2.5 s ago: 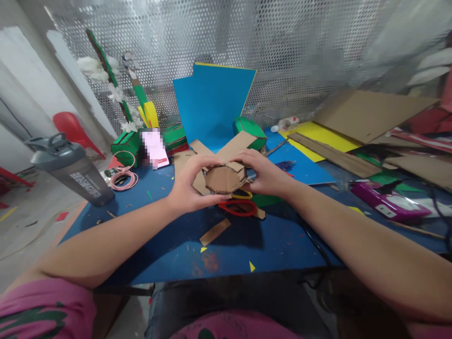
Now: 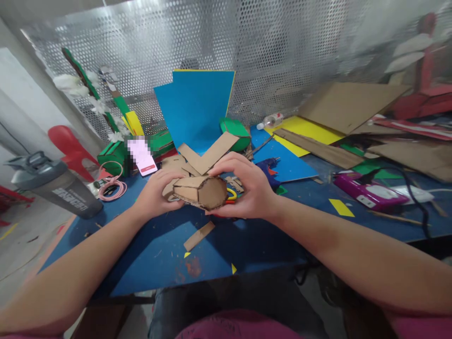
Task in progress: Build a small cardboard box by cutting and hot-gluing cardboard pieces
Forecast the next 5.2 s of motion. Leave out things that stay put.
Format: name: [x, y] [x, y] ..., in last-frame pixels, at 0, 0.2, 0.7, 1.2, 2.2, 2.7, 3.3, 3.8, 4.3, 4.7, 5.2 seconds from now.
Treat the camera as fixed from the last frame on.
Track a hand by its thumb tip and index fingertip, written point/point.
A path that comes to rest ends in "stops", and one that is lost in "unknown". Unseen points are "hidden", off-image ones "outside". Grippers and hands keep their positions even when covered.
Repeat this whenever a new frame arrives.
right hand: [204, 214]/[207, 180] [204, 217]/[207, 183] [206, 220]/[206, 184] [206, 223]/[209, 185] [206, 223]/[205, 184] [206, 224]/[205, 187] [209, 218]/[211, 192] [208, 222]/[212, 193] [208, 223]/[213, 193] stops

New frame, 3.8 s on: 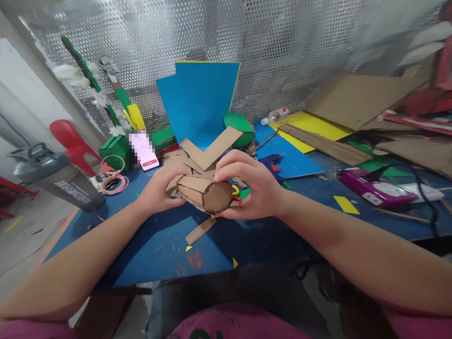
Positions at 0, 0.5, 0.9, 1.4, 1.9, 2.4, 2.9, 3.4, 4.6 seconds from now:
right hand: [210, 216]/[215, 187] [210, 217]/[215, 187] [209, 218]/[214, 187] [209, 220]/[214, 186] [212, 231]/[211, 185] [212, 233]/[207, 184] [211, 231]/[208, 188] [209, 228]/[215, 188] [211, 210]/[215, 184]

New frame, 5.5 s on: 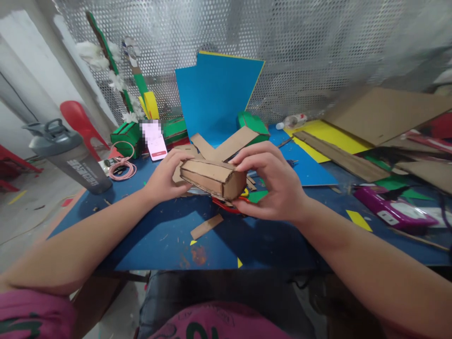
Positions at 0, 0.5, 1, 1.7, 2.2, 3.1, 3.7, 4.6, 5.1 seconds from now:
faceted cardboard tube box: [213, 179] [207, 182] [208, 192] [208, 194] [209, 192] [211, 194] [211, 196] [214, 176] [208, 170]
left hand: [190, 181]/[196, 160] [192, 179]/[199, 158] [205, 198]/[216, 178] [208, 204]/[217, 185] [208, 205]/[214, 181] [209, 206]/[217, 187] [208, 208]/[213, 190] [197, 184]/[193, 153] [198, 192]/[187, 160]
right hand: [231, 197]/[236, 175] [225, 199]/[228, 189] [220, 203]/[217, 191] [219, 202]/[219, 193] [220, 202]/[219, 191] [219, 203]/[219, 193] [218, 204]/[215, 194] [232, 192]/[243, 171] [230, 172]/[243, 159]

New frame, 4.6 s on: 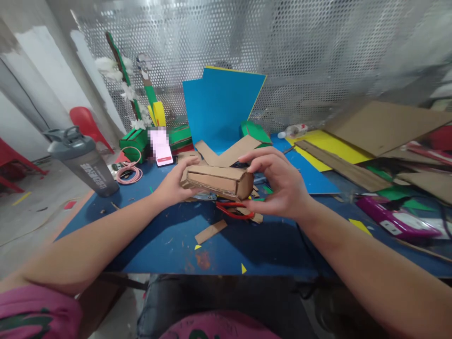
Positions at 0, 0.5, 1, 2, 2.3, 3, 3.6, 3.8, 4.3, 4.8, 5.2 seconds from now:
faceted cardboard tube box: [220, 182] [214, 175] [210, 187] [211, 175] [213, 174] [214, 174] [207, 169] [205, 171] stops
blue hot glue gun: [282, 177] [282, 177] [282, 177] [282, 177] [282, 177] [282, 177] [282, 177] [282, 176] [244, 146] [221, 172] [222, 173]
left hand: [202, 188]/[199, 159] [205, 196]/[196, 165] [208, 208]/[208, 174] [198, 192]/[194, 164] [201, 189]/[196, 159] [203, 190]/[197, 161] [199, 179]/[194, 161] [198, 181]/[194, 163] [199, 184]/[194, 162] [204, 188]/[201, 161] [205, 188]/[201, 161]
right hand: [237, 197]/[249, 177] [234, 178]/[247, 165] [226, 195]/[224, 170] [227, 185]/[227, 161] [230, 182]/[230, 161] [227, 189]/[228, 158] [276, 176]/[296, 181] [280, 185]/[290, 185] [246, 158]/[248, 166] [225, 184]/[224, 191] [223, 187]/[228, 194]

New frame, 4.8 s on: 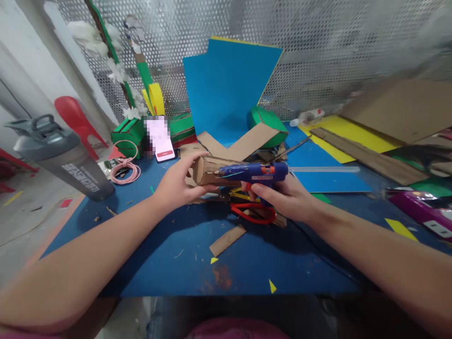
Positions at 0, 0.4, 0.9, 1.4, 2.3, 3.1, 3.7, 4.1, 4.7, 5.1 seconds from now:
faceted cardboard tube box: [218, 169] [217, 170] [219, 167] [219, 165] [219, 162] [216, 160] [211, 157] [210, 158] [202, 152] [198, 150]
blue hot glue gun: [258, 174] [259, 176] [265, 170] [274, 167] [283, 164] [291, 160] [297, 154] [296, 154] [306, 148] [308, 146]
left hand: [214, 187]/[209, 155] [216, 187]/[210, 155] [214, 184]/[206, 153] [212, 182]/[199, 150] [210, 183]/[197, 146] [207, 184]/[192, 144] [200, 184]/[181, 141] [199, 182]/[181, 141] [188, 177]/[173, 133] [184, 173]/[165, 133]
right hand: [245, 185]/[242, 191] [243, 188]/[247, 196] [249, 183]/[263, 193] [259, 180]/[257, 184] [268, 178]/[256, 177] [276, 175]/[262, 175] [282, 170]/[271, 172] [282, 169]/[271, 170] [290, 162]/[281, 164] [292, 159]/[286, 166]

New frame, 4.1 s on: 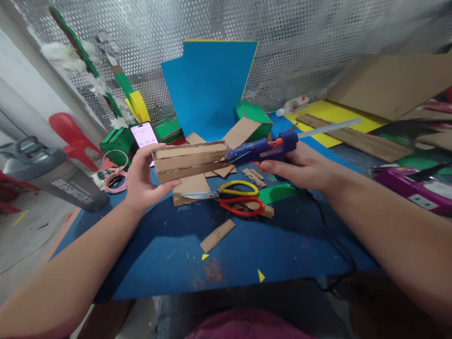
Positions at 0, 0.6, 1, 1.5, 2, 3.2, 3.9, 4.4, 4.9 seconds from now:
faceted cardboard tube box: [191, 161] [181, 157] [178, 155] [177, 155] [201, 166] [207, 172] stops
blue hot glue gun: [266, 149] [274, 142] [276, 140] [275, 142] [284, 144] [247, 172] [248, 174] [250, 171] [254, 167]
left hand: [182, 186]/[162, 148] [170, 182]/[151, 142] [166, 179]/[145, 142] [166, 179]/[147, 141] [194, 182]/[178, 150] [207, 192]/[194, 159] [207, 192]/[194, 159] [207, 193]/[192, 159] [206, 195]/[189, 157]
right hand: [256, 164]/[251, 165] [263, 157]/[260, 158] [265, 153]/[265, 160] [262, 158]/[260, 159] [264, 160]/[259, 166] [234, 190]/[236, 199] [237, 192]/[225, 193] [238, 189]/[223, 184] [240, 184]/[236, 185]

